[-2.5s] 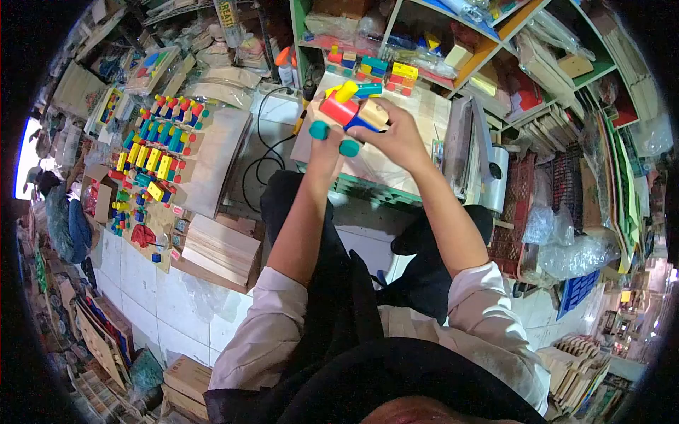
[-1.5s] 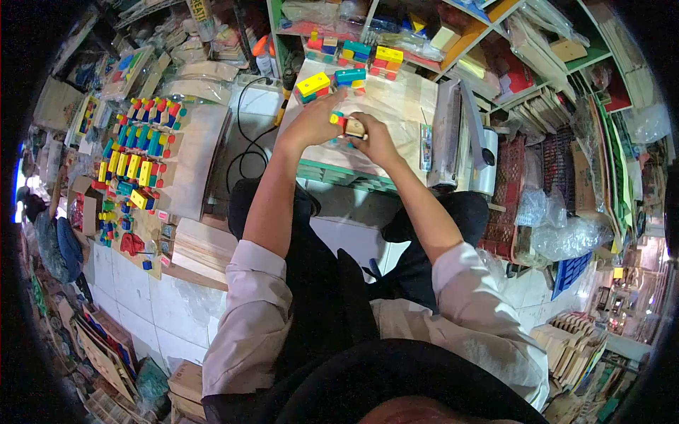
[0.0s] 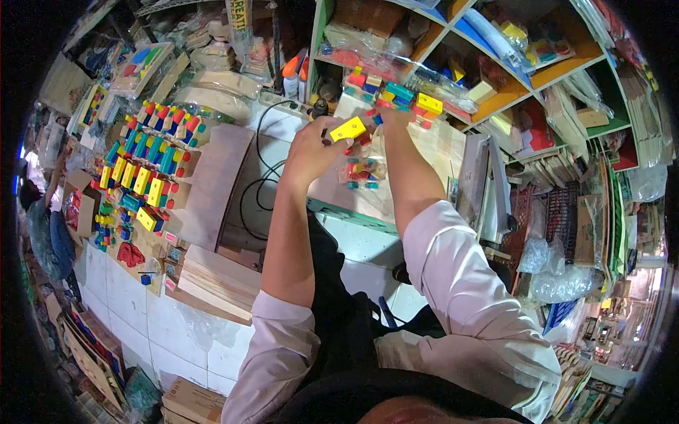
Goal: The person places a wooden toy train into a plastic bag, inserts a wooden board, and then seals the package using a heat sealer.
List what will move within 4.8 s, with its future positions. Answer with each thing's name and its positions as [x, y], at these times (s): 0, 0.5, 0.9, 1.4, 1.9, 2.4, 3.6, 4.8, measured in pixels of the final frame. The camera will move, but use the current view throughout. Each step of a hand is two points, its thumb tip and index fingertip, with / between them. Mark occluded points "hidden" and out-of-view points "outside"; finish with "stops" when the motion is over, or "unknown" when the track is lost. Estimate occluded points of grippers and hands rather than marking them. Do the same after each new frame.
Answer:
yellow-roofed wooden train car: [349, 134] [360, 128] [368, 132] [374, 118] [377, 111] [441, 174] [458, 250] [411, 183]
teal-roofed wooden train car: [373, 119] [388, 125] [403, 112] [413, 113] [406, 129] hidden [434, 154] [434, 154]
clear plastic bag: [371, 185] [371, 185] [371, 185] [371, 185] [371, 185] [371, 185] [371, 185] [391, 172]
left hand: [349, 143]/[335, 123] [357, 142]/[347, 111] [366, 141]/[358, 123] [377, 128]/[363, 109] [384, 116]/[368, 105] [453, 176]/[431, 167] [411, 211]/[417, 198] [404, 162]/[409, 144]
right hand: [374, 107]/[405, 111] [384, 116]/[406, 116] [390, 120]/[417, 108] [398, 117]/[428, 101] [405, 131]/[420, 108] [459, 156]/[434, 151] [454, 262]/[458, 238] [418, 188]/[414, 172]

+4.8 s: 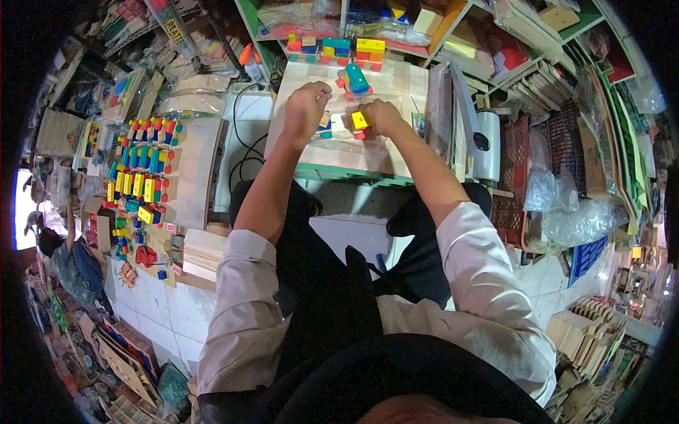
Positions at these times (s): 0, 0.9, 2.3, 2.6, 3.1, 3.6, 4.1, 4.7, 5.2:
teal-roofed wooden train car: [354, 81] [339, 56] [361, 194] [363, 196] [347, 183] [350, 184] [350, 178] [357, 184] [363, 185]
left hand: [329, 100]/[328, 82] [319, 79]/[300, 59] [341, 164]/[343, 155] [342, 173]/[349, 168] [318, 173]/[332, 169] [338, 181]/[332, 166] [337, 175]/[336, 168] [344, 176]/[344, 170] [349, 175]/[350, 171]
right hand: [372, 128]/[364, 113] [350, 61]/[360, 44] [358, 212]/[366, 177] [373, 187]/[372, 166] [372, 206]/[376, 179] [374, 199]/[375, 206] [388, 205]/[384, 196] [388, 211]/[389, 207] [395, 217]/[394, 211]

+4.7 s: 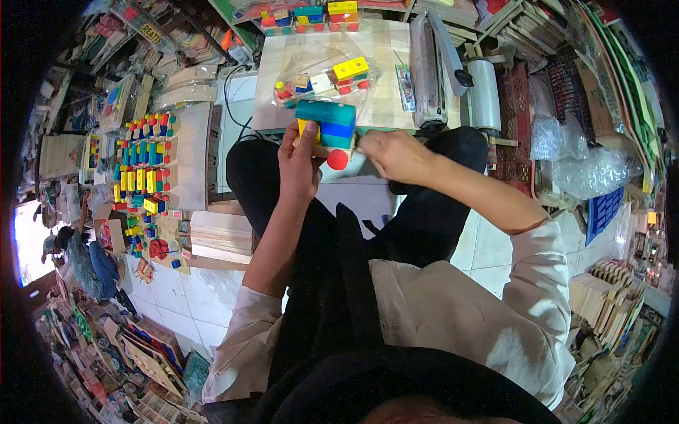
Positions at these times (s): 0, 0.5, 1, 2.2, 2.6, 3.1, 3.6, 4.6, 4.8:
teal-roofed wooden train car: [326, 129] [333, 130] [330, 129] [327, 138] [332, 142] [329, 137] [326, 139] stops
left hand: [311, 124]/[315, 119] [317, 121]/[321, 119] [311, 118]/[320, 120] [310, 130]/[315, 129] [316, 136]/[313, 127] [309, 129]/[321, 133] [303, 128]/[314, 131] [304, 133]/[308, 127] [312, 142]/[307, 129]
right hand: [366, 155]/[367, 151] [375, 161]/[374, 155] [368, 159]/[373, 151] [361, 163]/[370, 163] [359, 172]/[367, 176] [369, 171]/[369, 162] [361, 168]/[366, 161] [356, 165]/[362, 171] [358, 153]/[363, 138]

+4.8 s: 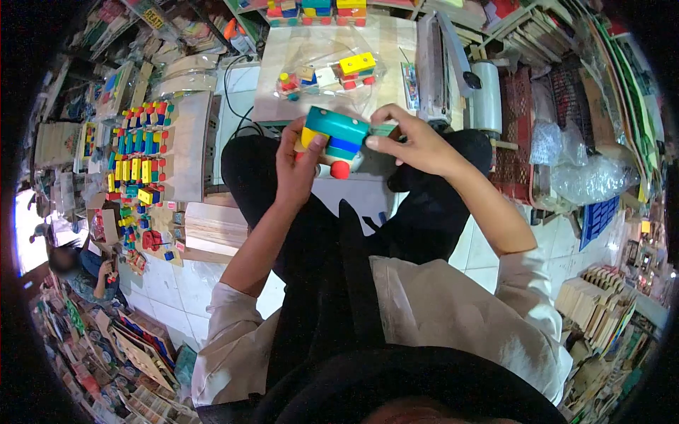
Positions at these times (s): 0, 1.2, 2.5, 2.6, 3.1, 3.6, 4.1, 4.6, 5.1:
wooden toy locomotive with teal wheels: [298, 81] [306, 69] [291, 74] [287, 73] [270, 71] [270, 71] [270, 71] [277, 77] [274, 79]
yellow-roofed wooden train car: [358, 70] [358, 70] [358, 70] [358, 70] [358, 70] [343, 51] [345, 58] [355, 55] [355, 55]
teal-roofed wooden train car: [334, 137] [340, 61] [322, 60] [321, 60] [308, 60] [316, 61] [321, 67] [309, 68] [306, 69]
left hand: [321, 136]/[315, 123] [313, 70]/[315, 62] [309, 82]/[307, 65] [309, 82]/[305, 64] [306, 74]/[298, 52] [308, 70]/[306, 54] [310, 72]/[310, 57] [290, 88]/[287, 70] [288, 87]/[285, 69]
right hand: [368, 150]/[373, 135] [351, 72]/[351, 52] [334, 51]/[335, 49] [335, 52]/[335, 49] [319, 60]/[316, 51] [347, 59]/[340, 50] [343, 66]/[338, 55] [322, 70]/[315, 62] [320, 71]/[310, 59]

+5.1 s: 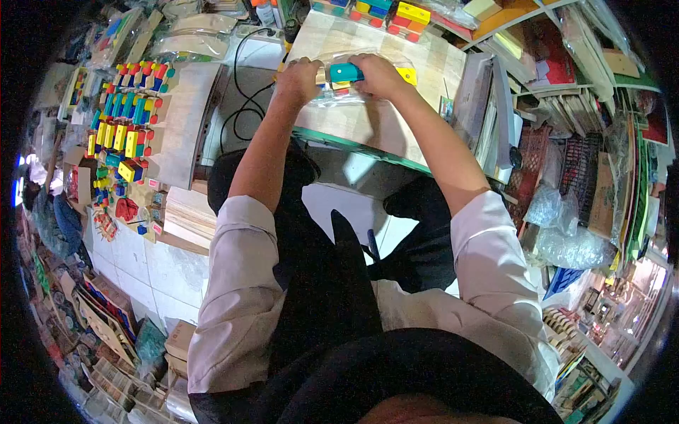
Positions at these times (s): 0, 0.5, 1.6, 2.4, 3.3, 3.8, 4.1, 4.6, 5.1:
wooden toy locomotive with teal wheels: [307, 79] [308, 81] [308, 81] [308, 81] [308, 81] [317, 76] [316, 85] [316, 85] [325, 83]
yellow-roofed wooden train car: [401, 77] [391, 82] [397, 79] [407, 94] stops
teal-roofed wooden train car: [346, 77] [362, 78] [367, 80] [362, 87] stops
clear plastic bag: [338, 90] [338, 90] [375, 70] [383, 69] [381, 90] [395, 117] [343, 130] [364, 132] [373, 161]
left hand: [317, 90]/[318, 68] [356, 81]/[364, 60] [356, 80]/[366, 65] [309, 74]/[289, 38] [295, 63]/[301, 57] [297, 82]/[300, 43] [300, 69]/[307, 51] [297, 54]/[301, 44] [311, 93]/[336, 41]
right hand: [360, 83]/[352, 66] [390, 99]/[384, 70] [397, 78]/[394, 73] [411, 79]/[426, 51] [410, 93]/[422, 81] [444, 91]/[441, 88] [451, 88]/[448, 86] [446, 87]/[449, 78] [425, 94]/[418, 79]

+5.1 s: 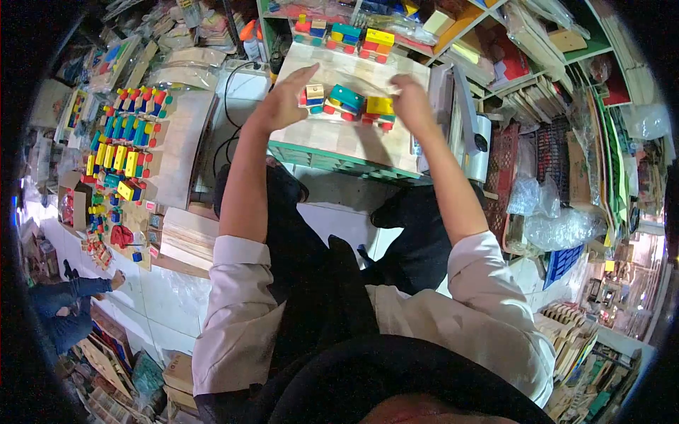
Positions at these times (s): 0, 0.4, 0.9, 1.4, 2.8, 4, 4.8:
wooden toy locomotive with teal wheels: [310, 99] [308, 98] [305, 105] [303, 99] [314, 102] [316, 87] [375, 132]
clear plastic bag: [348, 93] [342, 84] [344, 87] [342, 94] [349, 98] [331, 106] [331, 106]
left hand: [299, 106]/[318, 61] [299, 107]/[309, 62] [300, 106]/[305, 66] [300, 99]/[300, 70] [304, 99]/[316, 84] [306, 103]/[305, 64] [361, 117]/[370, 119]
right hand: [394, 101]/[387, 90] [342, 107]/[342, 95] [318, 118]/[311, 98] [314, 109]/[311, 94] [327, 112]/[323, 93] [323, 99]/[328, 74] [428, 160]/[418, 144]

